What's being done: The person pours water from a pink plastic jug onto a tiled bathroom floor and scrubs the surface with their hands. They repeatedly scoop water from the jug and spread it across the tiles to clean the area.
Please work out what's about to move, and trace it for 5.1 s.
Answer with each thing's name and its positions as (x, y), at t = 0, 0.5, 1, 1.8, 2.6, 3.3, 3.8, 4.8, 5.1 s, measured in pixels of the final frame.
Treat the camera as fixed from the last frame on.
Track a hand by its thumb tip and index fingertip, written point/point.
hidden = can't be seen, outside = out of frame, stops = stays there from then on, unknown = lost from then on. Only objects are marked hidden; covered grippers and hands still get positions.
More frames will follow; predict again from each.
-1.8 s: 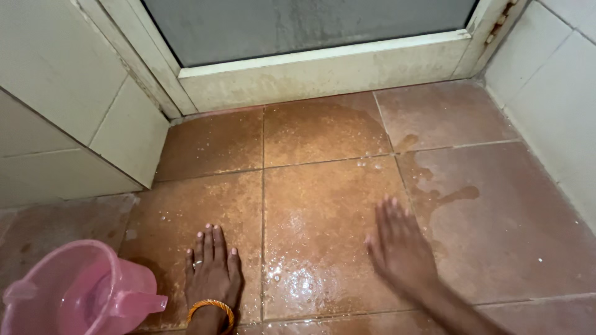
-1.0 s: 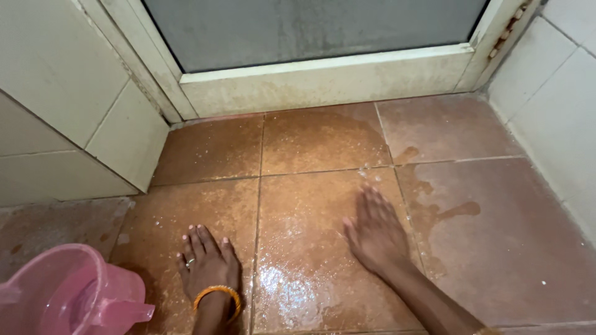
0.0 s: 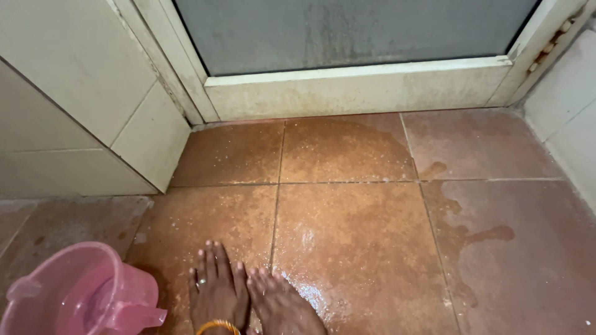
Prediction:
pink plastic jug: (84, 293) (84, 293) (84, 293) (84, 293) (117, 262) (332, 209) (361, 197) (323, 163) (299, 157)
left hand: (238, 263)/(213, 239) (307, 235)/(291, 207) (246, 236)/(222, 217) (198, 277)/(207, 224) (140, 325)/(145, 292) (341, 272)/(351, 251) (368, 250)/(376, 239) (333, 206)/(342, 185) (310, 194)/(319, 175)
right hand: (249, 320)/(250, 274) (377, 249)/(396, 212) (284, 253)/(298, 212) outside/(274, 277) (308, 314)/(317, 266) (349, 280)/(349, 248) (366, 261)/(370, 245) (430, 211)/(454, 182) (450, 214)/(495, 196)

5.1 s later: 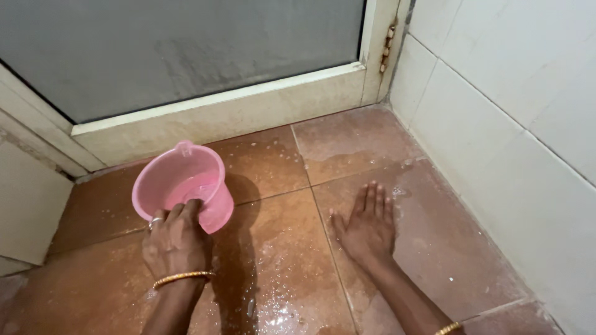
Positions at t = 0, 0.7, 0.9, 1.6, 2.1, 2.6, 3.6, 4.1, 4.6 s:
left hand: (191, 224)/(199, 203) (288, 209)/(261, 189) (286, 205)/(259, 186) (283, 204)/(263, 182) (281, 203)/(267, 180) (281, 202)/(263, 178) (279, 198)/(260, 176) (276, 183)/(255, 165) (274, 182)/(253, 164)
right hand: (336, 209)/(370, 184) (347, 216)/(369, 182) (346, 174)/(373, 153) (303, 166)/(313, 142) (368, 161)/(403, 146) (295, 193)/(293, 168) (267, 154)/(278, 134) (286, 150)/(281, 132) (362, 131)/(381, 115)

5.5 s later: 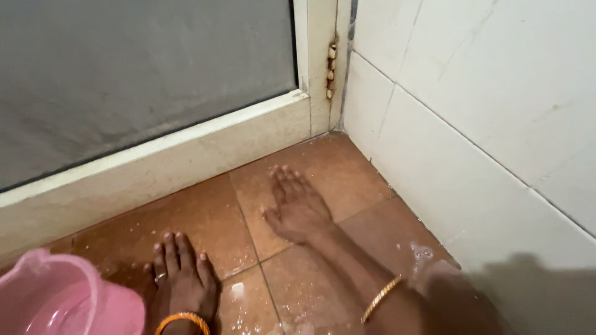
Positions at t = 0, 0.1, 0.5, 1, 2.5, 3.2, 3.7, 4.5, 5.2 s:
left hand: (202, 256)/(177, 231) (202, 259)/(180, 233) (241, 283)/(218, 248) (252, 325)/(220, 286) outside outside outside outside outside
right hand: (264, 207)/(275, 170) (265, 226)/(272, 187) (325, 202)/(331, 170) (333, 303)/(332, 249) (408, 312)/(436, 268) outside/(443, 300) outside/(381, 322) outside outside

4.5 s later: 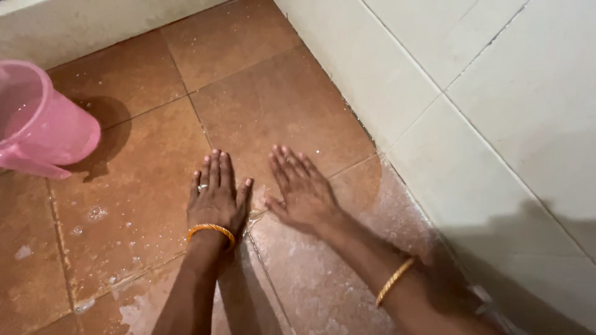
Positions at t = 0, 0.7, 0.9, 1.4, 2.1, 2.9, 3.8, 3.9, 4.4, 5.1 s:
left hand: (247, 181)/(220, 153) (201, 219)/(169, 192) (178, 207)/(143, 180) (118, 241)/(79, 223) outside (48, 259)/outside (129, 197)/(103, 172) (128, 187)/(101, 164) (119, 184)/(96, 158) (122, 185)/(98, 157)
right hand: (266, 194)/(274, 151) (224, 239)/(235, 189) (214, 198)/(221, 153) (173, 272)/(174, 224) (226, 190)/(247, 146) (211, 202)/(213, 150) (151, 186)/(148, 148) (136, 162)/(136, 127) (173, 184)/(163, 148) (176, 172)/(168, 134)

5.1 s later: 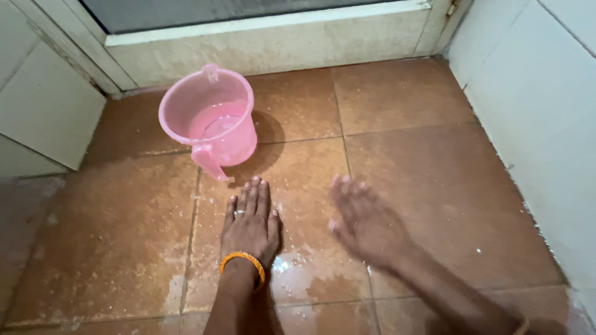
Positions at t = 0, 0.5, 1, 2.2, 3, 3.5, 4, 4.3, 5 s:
left hand: (272, 213)/(261, 180) (274, 215)/(261, 181) (268, 198)/(243, 175) (368, 219)/(345, 187) (419, 220)/(391, 181) (415, 198)/(386, 164) (449, 189)/(420, 152) (415, 188)/(383, 153) (433, 164)/(406, 133)
right hand: (329, 221)/(331, 180) (297, 241)/(298, 199) (292, 186)/(300, 151) (386, 229)/(400, 186) (441, 228)/(457, 187) (431, 208)/(442, 173) (479, 181)/(499, 150) (440, 194)/(453, 160) (455, 154)/(474, 126)

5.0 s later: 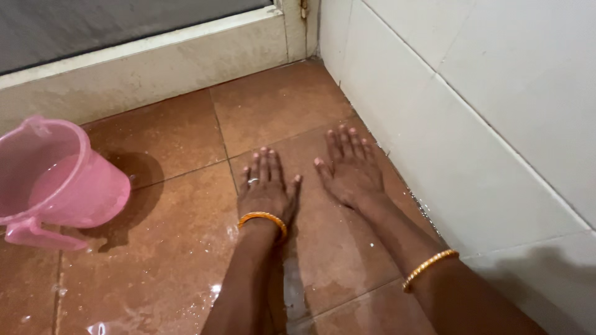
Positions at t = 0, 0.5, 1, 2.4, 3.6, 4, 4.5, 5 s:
left hand: (297, 175)/(271, 149) (300, 216)/(275, 182) (274, 159)/(249, 136) (242, 141)/(219, 119) (237, 137)/(215, 117) (237, 134)/(217, 115) (223, 127)/(200, 110) (231, 158)/(215, 132)
right hand: (316, 162)/(331, 131) (326, 205)/(335, 167) (293, 158)/(307, 128) (305, 155)/(318, 120) (246, 123)/(252, 94) (281, 125)/(293, 96) (225, 149)/(218, 113) (261, 141)/(275, 111)

